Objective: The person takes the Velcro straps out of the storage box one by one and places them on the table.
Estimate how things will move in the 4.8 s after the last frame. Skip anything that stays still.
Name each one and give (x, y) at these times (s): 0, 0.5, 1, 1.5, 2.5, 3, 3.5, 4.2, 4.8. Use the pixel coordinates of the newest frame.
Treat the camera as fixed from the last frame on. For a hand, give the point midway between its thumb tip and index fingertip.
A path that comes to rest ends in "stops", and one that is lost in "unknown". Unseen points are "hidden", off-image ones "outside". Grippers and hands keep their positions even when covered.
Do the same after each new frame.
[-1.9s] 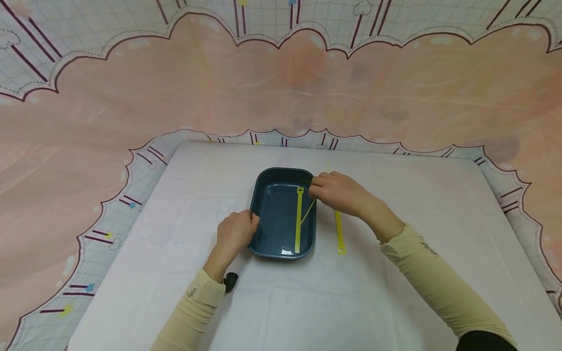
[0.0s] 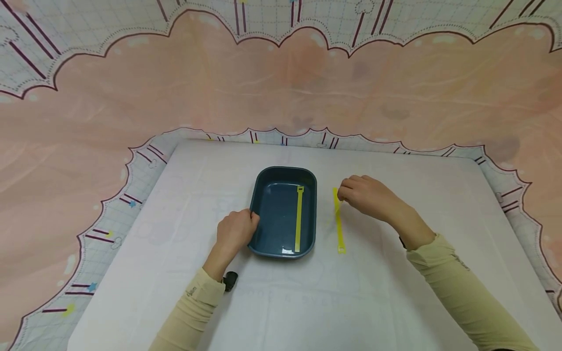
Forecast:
yellow Velcro strap: (339, 204) (345, 202) (348, 196) (357, 201) (355, 219) stops
right hand: (339, 201) (343, 201) (345, 200) (349, 198) (347, 211) (348, 211) (350, 211) (343, 198) (333, 192)

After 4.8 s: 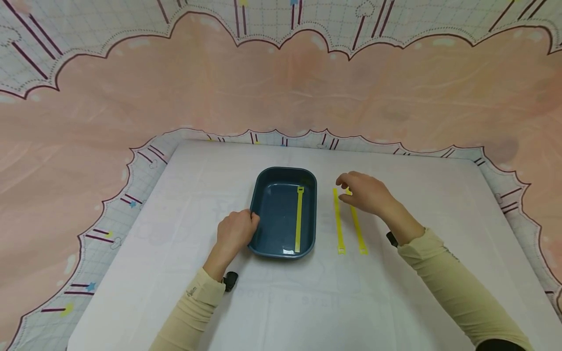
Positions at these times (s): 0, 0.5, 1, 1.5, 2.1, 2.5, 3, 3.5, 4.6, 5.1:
right hand: (333, 194) (317, 192) (305, 197) (298, 202) (291, 207) (289, 210) (289, 211) (287, 215) stops

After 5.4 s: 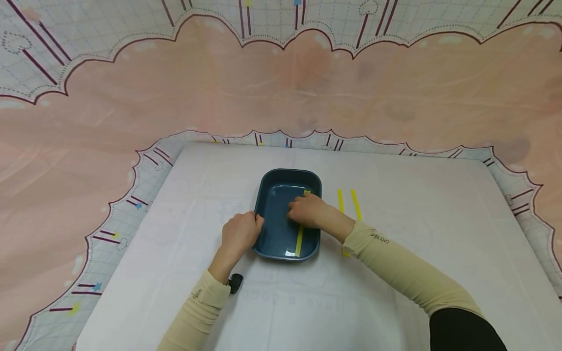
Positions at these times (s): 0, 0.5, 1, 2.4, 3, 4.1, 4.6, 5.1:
yellow Velcro strap: (302, 222) (301, 222) (298, 219) (320, 199) (332, 197) (349, 198) (359, 201) (364, 203)
right hand: (290, 220) (288, 220) (286, 216) (317, 197) (328, 196) (346, 198) (357, 204) (359, 206)

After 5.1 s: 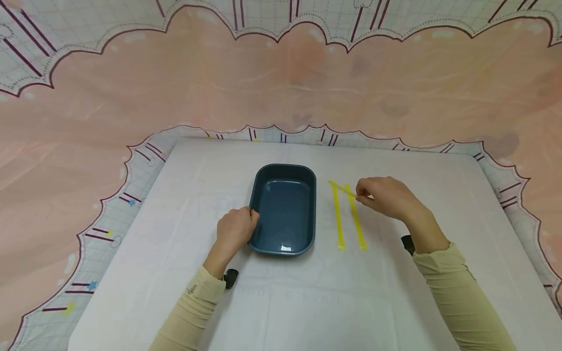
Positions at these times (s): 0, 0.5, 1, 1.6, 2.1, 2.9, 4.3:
yellow Velcro strap: (358, 198) (371, 200) (375, 207) (375, 213) (371, 217) stops
right hand: (354, 200) (361, 200) (366, 201) (366, 206) (363, 208) (364, 210) (371, 204)

